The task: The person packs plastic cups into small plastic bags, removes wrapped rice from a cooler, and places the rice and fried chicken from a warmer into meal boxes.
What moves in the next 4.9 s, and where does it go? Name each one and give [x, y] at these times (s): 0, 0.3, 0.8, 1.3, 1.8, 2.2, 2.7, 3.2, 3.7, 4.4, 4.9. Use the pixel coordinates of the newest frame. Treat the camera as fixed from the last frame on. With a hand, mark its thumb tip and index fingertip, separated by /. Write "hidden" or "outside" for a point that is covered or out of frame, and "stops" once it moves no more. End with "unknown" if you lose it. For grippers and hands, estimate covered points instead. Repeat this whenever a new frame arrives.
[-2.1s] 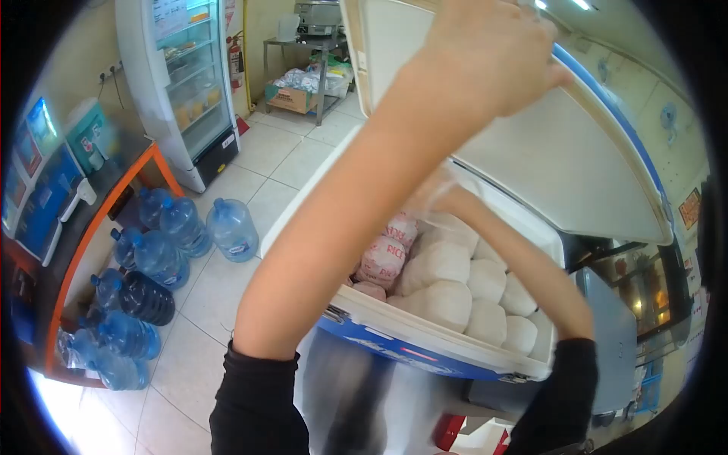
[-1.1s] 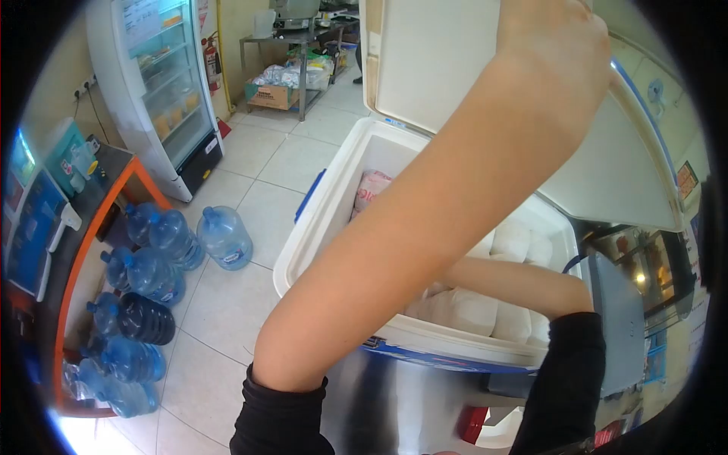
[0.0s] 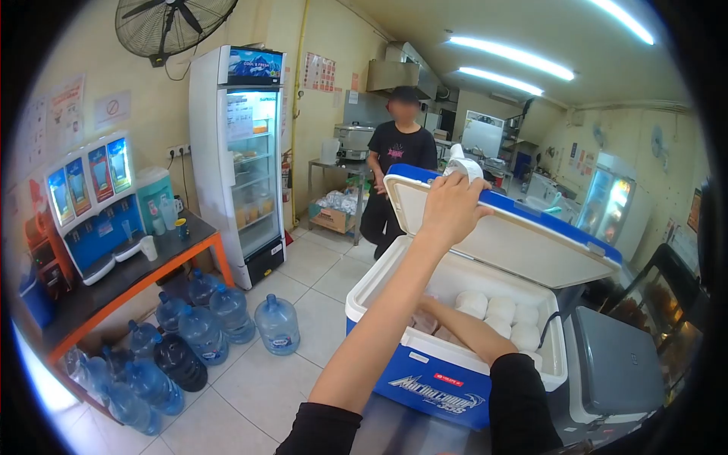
blue cooler lid: [503, 227] [501, 225] [506, 308] stops
wrapped rice packet: hidden [446, 308] outside outside outside hidden hidden hidden hidden hidden hidden
wrapped rice packet: hidden [471, 306] outside outside outside hidden hidden hidden hidden hidden hidden
paper receipt: [461, 165] [466, 159] [490, 387] outside outside hidden hidden hidden hidden hidden hidden
sliding glass warmer door: hidden hidden hidden hidden [660, 363] [660, 363] [660, 363] [660, 363] [660, 363] [678, 355] [676, 359]
left hand: [492, 210]/[486, 186] [490, 208]/[483, 184] outside outside outside unknown
right hand: [397, 305]/[394, 298] [464, 297]/[450, 288] outside outside outside unknown

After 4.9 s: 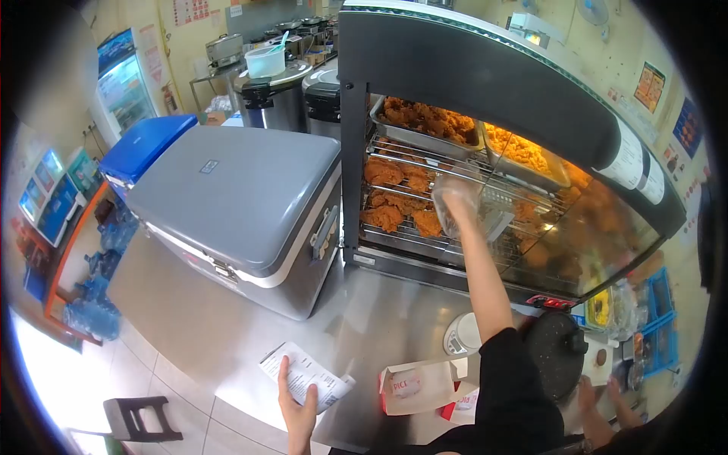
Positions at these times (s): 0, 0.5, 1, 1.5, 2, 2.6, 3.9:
red and white meal box: [462, 405] [462, 405] [462, 405] [462, 405] [462, 405] [462, 405] [484, 397]
paper receipt: [305, 379] [324, 388] [329, 385] [285, 398] [348, 367] [371, 405] [362, 394]
fried chicken piece: hidden [463, 384] [422, 376] [424, 378] [424, 378] [421, 374] [428, 377]
fried chicken piece: hidden hidden hidden hidden [501, 422] [495, 396] [486, 397]
left hand: [313, 388]/[286, 358] [320, 391]/[295, 362] [324, 389]/[302, 362] [277, 394]/[252, 373] [341, 368]/[323, 343] [381, 407]/[367, 397] [395, 406]/[375, 400]
right hand: [440, 194]/[438, 190] [462, 385]/[460, 366] [432, 370]/[440, 343] [426, 191]/[434, 166] [497, 425]/[505, 413] [426, 388]/[431, 364] [511, 411]/[519, 407]

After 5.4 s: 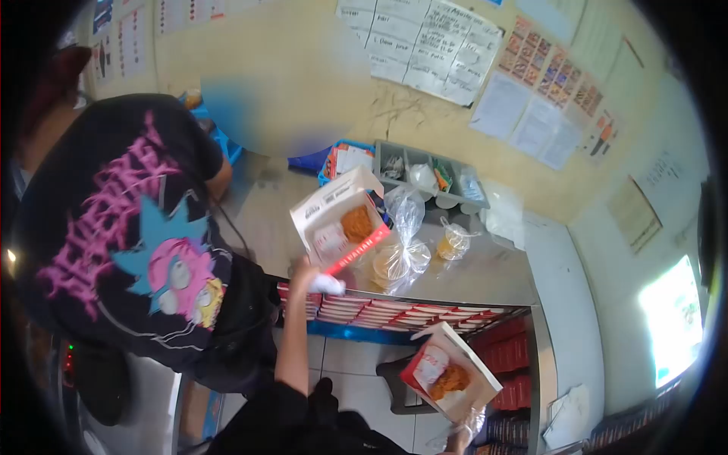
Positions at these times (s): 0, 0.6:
wrapped rice packet: [330, 240] [335, 207]
wrapped rice packet: [431, 364] [363, 301]
red and white meal box: [341, 223] [349, 199]
red and white meal box: [450, 373] [386, 305]
paper receipt: [326, 284] [330, 249]
fried chicken piece: [357, 223] [357, 205]
fried chicken piece: [450, 381] [388, 304]
left hand: [319, 269]/[314, 264] [342, 263]/[282, 229]
right hand: [469, 408]/[476, 401] [422, 291]/[420, 302]

